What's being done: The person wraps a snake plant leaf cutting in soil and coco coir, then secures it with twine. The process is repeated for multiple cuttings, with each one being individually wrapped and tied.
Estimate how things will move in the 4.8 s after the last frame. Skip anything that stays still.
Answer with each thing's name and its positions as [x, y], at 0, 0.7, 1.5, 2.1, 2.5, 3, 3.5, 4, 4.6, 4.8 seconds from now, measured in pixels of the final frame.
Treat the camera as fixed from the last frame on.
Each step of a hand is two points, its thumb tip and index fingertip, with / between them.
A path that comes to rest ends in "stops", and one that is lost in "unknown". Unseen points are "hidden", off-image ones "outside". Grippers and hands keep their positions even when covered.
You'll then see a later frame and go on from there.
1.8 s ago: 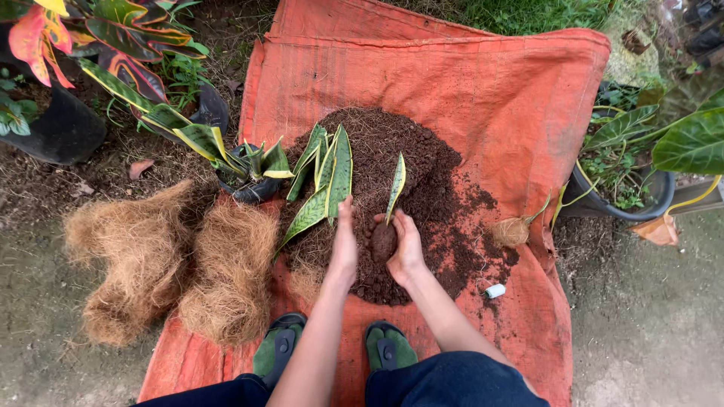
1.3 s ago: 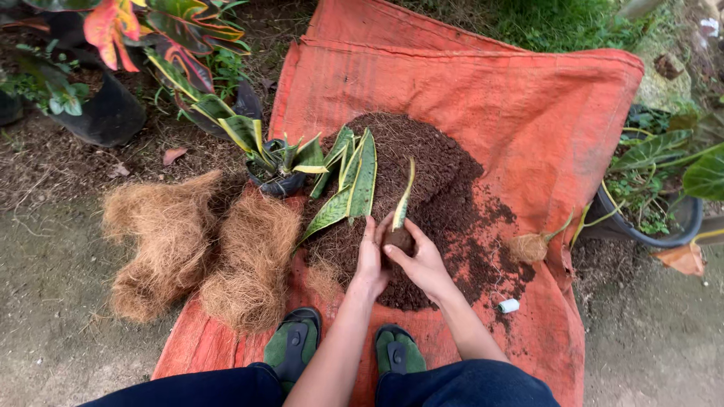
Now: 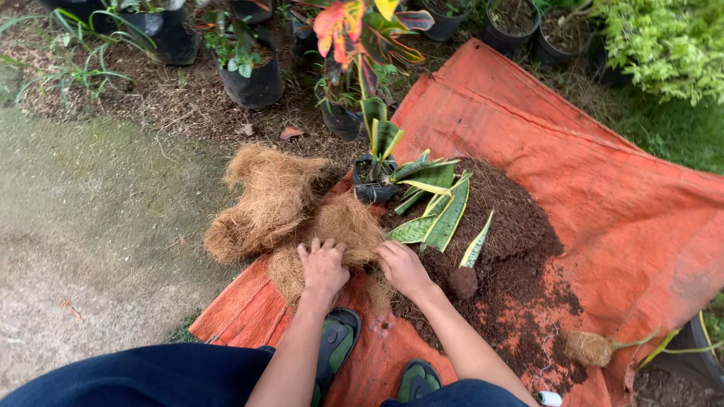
long loose clump of coco coir: [337, 235] [327, 241] [330, 246] [304, 217] [317, 239] stops
small tuft of coco coir: hidden hidden [378, 250] [370, 277] [398, 254] [424, 262] [433, 257] [428, 267] [445, 273] [448, 279]
left hand: [340, 270]/[341, 246] [301, 257]/[299, 237] [312, 252]/[319, 243] [295, 227]/[288, 205] [380, 234]/[366, 212] [426, 269]/[419, 246] [414, 242]/[422, 239] [427, 268]/[427, 258] [451, 286]/[450, 274] [448, 291]/[442, 266]
right hand: [381, 257]/[376, 248] [397, 264]/[396, 252] [386, 254]/[389, 243] [368, 294]/[373, 266] [408, 258]/[408, 243] [437, 267]/[437, 256] [449, 268]/[453, 258] [444, 266]/[441, 267] [464, 270]/[462, 270] [473, 268]/[469, 267]

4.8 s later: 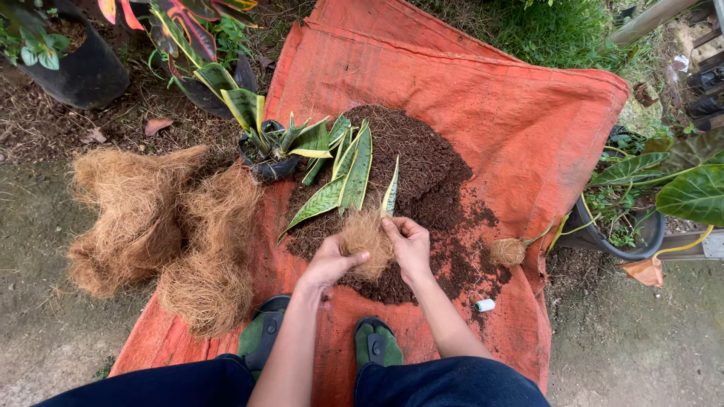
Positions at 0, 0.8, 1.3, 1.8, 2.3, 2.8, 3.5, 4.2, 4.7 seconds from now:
snake plant cutting with soil ball: [387, 215] [387, 215] [387, 215] [387, 215] [387, 215] [387, 215] [387, 215] [387, 215] [386, 235]
small tuft of coco coir: [365, 240] [369, 237] [344, 242] [347, 255] [351, 251] [341, 240] [347, 250] [341, 264] [330, 243]
left hand: [368, 252]/[357, 228] [351, 221]/[344, 208] [346, 239]/[346, 227] [354, 248]/[349, 221] [326, 237]/[342, 209] [338, 232]/[341, 221] [328, 228]/[350, 219] [330, 235]/[348, 216] [290, 234]/[319, 215]
right hand: [386, 220]/[382, 220] [376, 239]/[374, 225] [368, 228]/[376, 206] [362, 233]/[350, 225] [362, 233]/[363, 222] [359, 235]/[359, 223] [351, 213]/[358, 185] [339, 225]/[350, 191] [372, 249]/[402, 226]

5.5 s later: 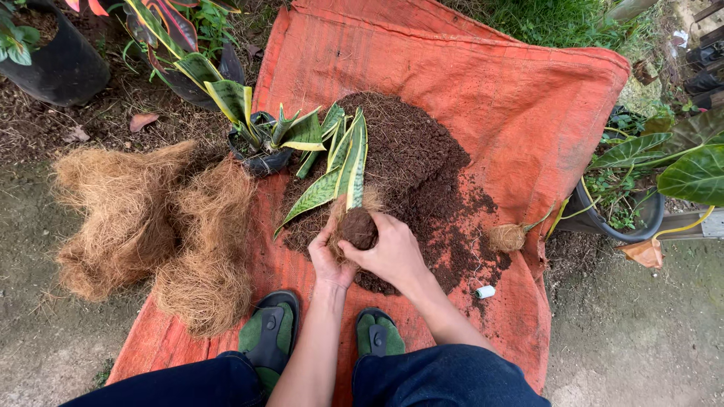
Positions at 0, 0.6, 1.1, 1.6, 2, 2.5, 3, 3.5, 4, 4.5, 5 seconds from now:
snake plant cutting with soil ball: [356, 226] [348, 231] [321, 232] [327, 225] [340, 239] [344, 234] [320, 231] [223, 252] [226, 251] [232, 237] [214, 239]
long loose clump of coco coir: [210, 245] [210, 245] [210, 245] [210, 245] [210, 245] [210, 245] [210, 245] [210, 245] [241, 219] stops
small tuft of coco coir: [342, 226] [356, 249] [331, 247] [340, 225] [350, 236] [351, 236] [334, 224] [247, 255] [246, 257] [254, 248] [242, 249]
left hand: [327, 221]/[340, 198] [324, 221]/[335, 201] [297, 223]/[312, 207] [334, 226]/[324, 207] [345, 238]/[336, 225] [342, 241]/[331, 231] [328, 225]/[327, 214] [215, 246]/[214, 226] [226, 242]/[219, 234] [250, 226]/[232, 221] [231, 223]/[210, 221]
right hand: [339, 246]/[363, 212] [381, 213]/[383, 199] [351, 221]/[356, 208] [336, 242]/[346, 219] [347, 253]/[354, 236] [349, 247]/[355, 229] [334, 246]/[332, 231] [266, 215]/[216, 197] [272, 224]/[268, 216] [272, 228]/[267, 223] [302, 204]/[306, 194]

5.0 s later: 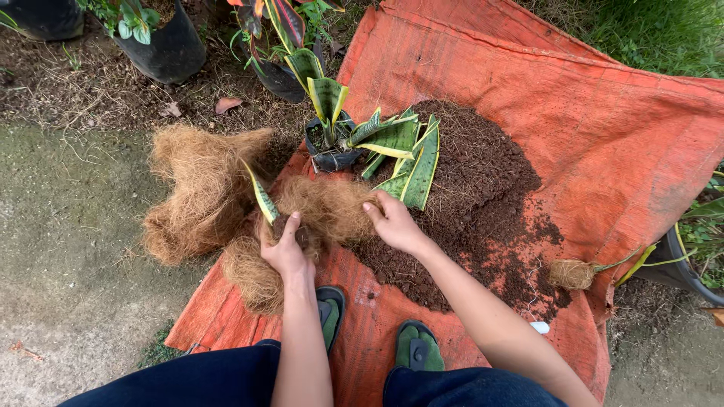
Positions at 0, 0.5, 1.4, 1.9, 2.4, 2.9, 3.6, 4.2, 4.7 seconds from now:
snake plant cutting with soil ball: [283, 228] [295, 240] [335, 219] [322, 227] [312, 223] [302, 229] [387, 230] [422, 241] [420, 242]
long loose clump of coco coir: [317, 215] [318, 212] [294, 236] [294, 242] [289, 249] stops
small tuft of coco coir: [303, 241] [317, 245] [353, 224] [344, 226] [333, 227] [325, 231] [404, 236] [409, 247] [407, 240]
small tuft of coco coir: [353, 210] [362, 203] [369, 233] [361, 227] [422, 215] [469, 208] [475, 235] [435, 248] [435, 247]
left hand: [297, 216]/[279, 210] [299, 225]/[282, 218] [337, 206]/[336, 200] [322, 214]/[320, 208] [322, 213]/[302, 209] [311, 218]/[286, 209] [396, 219]/[384, 202] [400, 229]/[414, 223] [411, 249]/[416, 239]
right hand: [366, 206]/[370, 197] [373, 196]/[376, 195] [384, 245]/[375, 251] [360, 240]/[373, 225] [424, 218]/[418, 207] [472, 212]/[475, 189] [495, 235]/[487, 220] [449, 243]/[458, 233] [454, 246]/[468, 233]

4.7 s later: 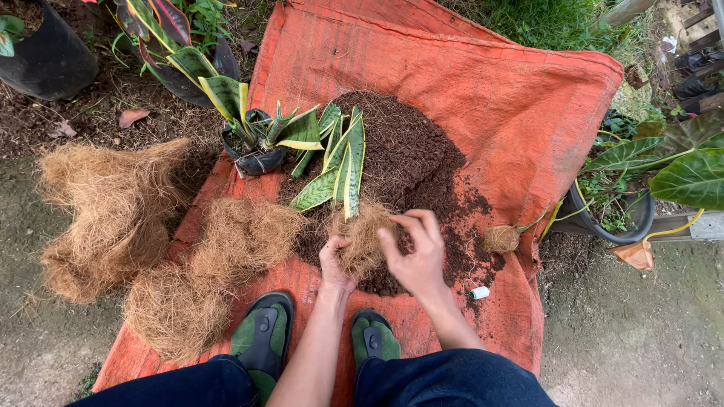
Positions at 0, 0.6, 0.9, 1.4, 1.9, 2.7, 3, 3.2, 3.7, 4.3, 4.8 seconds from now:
snake plant cutting with soil ball: [354, 234] [356, 235] [352, 229] [350, 231] [355, 234] [362, 235] [373, 230] [378, 228] [387, 223] [386, 215] [370, 227]
small tuft of coco coir: [366, 237] [362, 234] [358, 230] [357, 233] [359, 235] [359, 239] [373, 232] [378, 231] [390, 224] [394, 214] [377, 231]
left hand: [346, 242]/[351, 232] [347, 228]/[363, 219] [343, 221]/[345, 215] [340, 226]/[342, 223] [342, 235]/[344, 232] [361, 235]/[352, 207] [365, 224]/[361, 202] [371, 232]/[376, 212] [379, 238]/[382, 208] [380, 206]/[374, 189] [370, 212]/[356, 202]
right hand: [381, 233]/[393, 219] [356, 251]/[371, 220] [364, 247]/[365, 237] [370, 242]/[386, 243] [352, 241]/[377, 199] [378, 216]/[366, 216] [385, 212]/[374, 216] [392, 209]/[378, 211] [376, 215]/[379, 209] [391, 208]/[381, 201] [410, 215]/[390, 203]

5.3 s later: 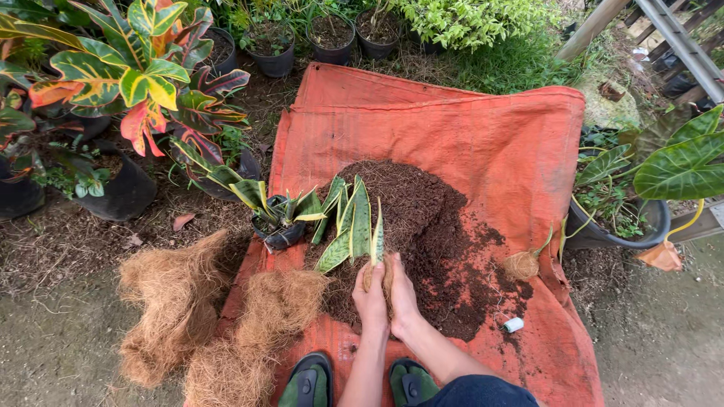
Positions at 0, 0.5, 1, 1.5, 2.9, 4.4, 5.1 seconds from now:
snake plant cutting with soil ball: [378, 280] [376, 276] [371, 288] [374, 283] [363, 279] [360, 278] [376, 276]
small tuft of coco coir: [384, 282] [374, 277] [373, 294] [374, 285] [360, 282] [359, 280] [373, 279]
left hand: [378, 265]/[378, 259] [382, 269]/[363, 254] [362, 275]/[365, 258] [368, 269]/[354, 248] [373, 271]/[370, 267] [365, 270]/[360, 258] [369, 273]/[372, 264]
right hand: [397, 256]/[377, 255] [393, 260]/[383, 251] [380, 262]/[376, 255] [381, 263]/[369, 265] [385, 261]/[363, 259] [383, 261]/[374, 251] [384, 261]/[371, 261]

